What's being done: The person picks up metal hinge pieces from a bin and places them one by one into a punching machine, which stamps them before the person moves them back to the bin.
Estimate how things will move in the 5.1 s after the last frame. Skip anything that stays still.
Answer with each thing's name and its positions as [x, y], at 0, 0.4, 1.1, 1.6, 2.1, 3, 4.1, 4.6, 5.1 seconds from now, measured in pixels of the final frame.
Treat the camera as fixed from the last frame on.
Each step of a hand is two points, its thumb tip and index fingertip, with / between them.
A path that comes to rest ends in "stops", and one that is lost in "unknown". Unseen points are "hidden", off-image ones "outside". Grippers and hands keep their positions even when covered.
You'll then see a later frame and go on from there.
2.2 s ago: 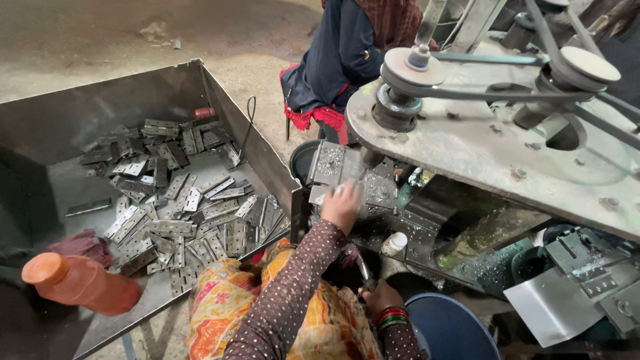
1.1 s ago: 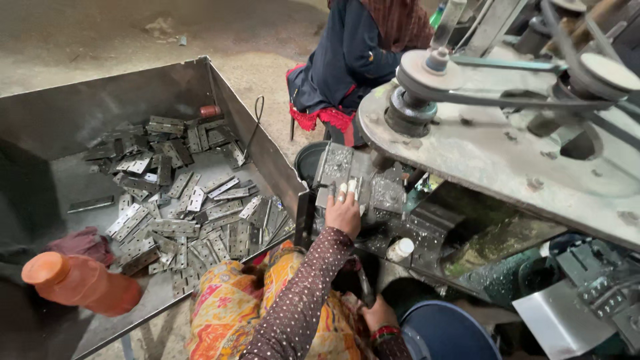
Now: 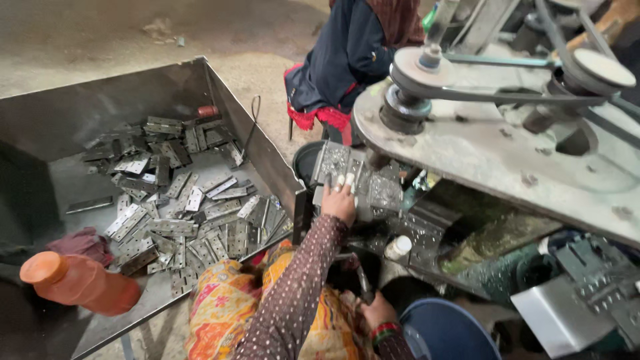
steel hinge: [349, 182] [353, 168] [355, 170] [355, 170] [355, 170] [355, 170] hidden hidden hidden
steel hinge: hidden hidden hidden [253, 209] [259, 206] [318, 195] [348, 193] [352, 182] [349, 178]
bent metal machine lever: [362, 277] [362, 280] [372, 275] [374, 277] [375, 279] [367, 274] [361, 282] [362, 282] [365, 276]
left hand: [350, 200]/[349, 197] [356, 194]/[355, 189] [270, 218]/[260, 208] [259, 216]/[256, 209] [262, 217]/[262, 210] [329, 214]/[329, 203] [353, 211]/[349, 202] [356, 201]/[352, 194] [355, 197]/[354, 193]
right hand: [359, 298]/[373, 297] [361, 301]/[374, 292] [371, 300]/[386, 300] [371, 300]/[388, 299] [372, 302]/[386, 303] [365, 299]/[382, 296] [359, 304]/[375, 293] stops

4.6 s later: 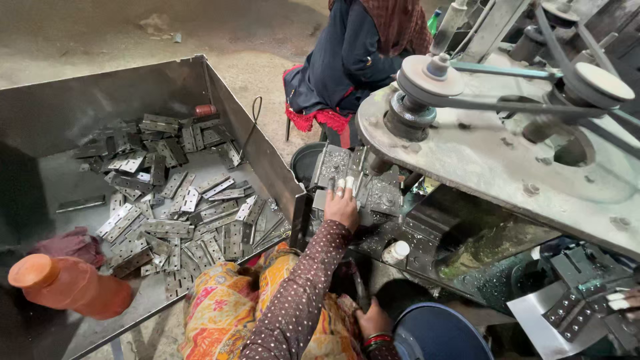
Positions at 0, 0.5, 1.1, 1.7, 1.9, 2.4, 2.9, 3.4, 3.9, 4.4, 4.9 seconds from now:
steel hinge: [351, 185] [349, 181] [353, 168] [355, 173] [355, 169] [353, 195] [364, 197] [348, 203] [354, 193] [353, 190] [351, 184]
bent metal machine lever: [359, 285] [362, 279] [363, 280] [367, 276] [360, 283] [367, 275] [368, 274] [365, 276] stops
left hand: [355, 204]/[351, 196] [354, 199]/[352, 195] [356, 193]/[354, 190] [357, 197]/[355, 196] [357, 197]/[354, 195] [353, 233]/[353, 225] [363, 212]/[363, 207] [345, 222]/[339, 208] [357, 211]/[355, 199] [354, 209]/[354, 205] [353, 202]/[353, 196]

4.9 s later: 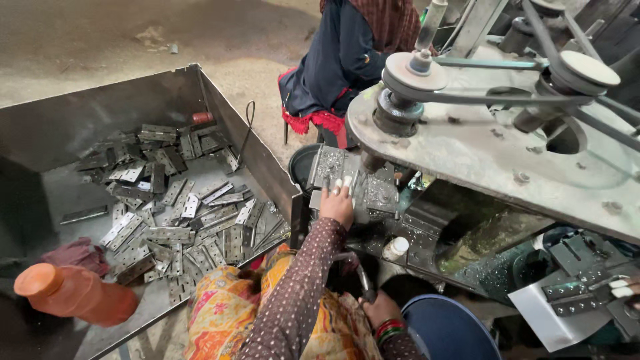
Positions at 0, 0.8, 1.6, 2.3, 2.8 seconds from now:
steel hinge: [346, 184] [349, 171] stops
steel hinge: [247, 212] [247, 212] [246, 212] [230, 225] [289, 206]
left hand: [349, 202]/[349, 195] [352, 197]/[351, 194] [255, 224]/[252, 214] [238, 225]/[232, 217] [284, 217]/[280, 204]

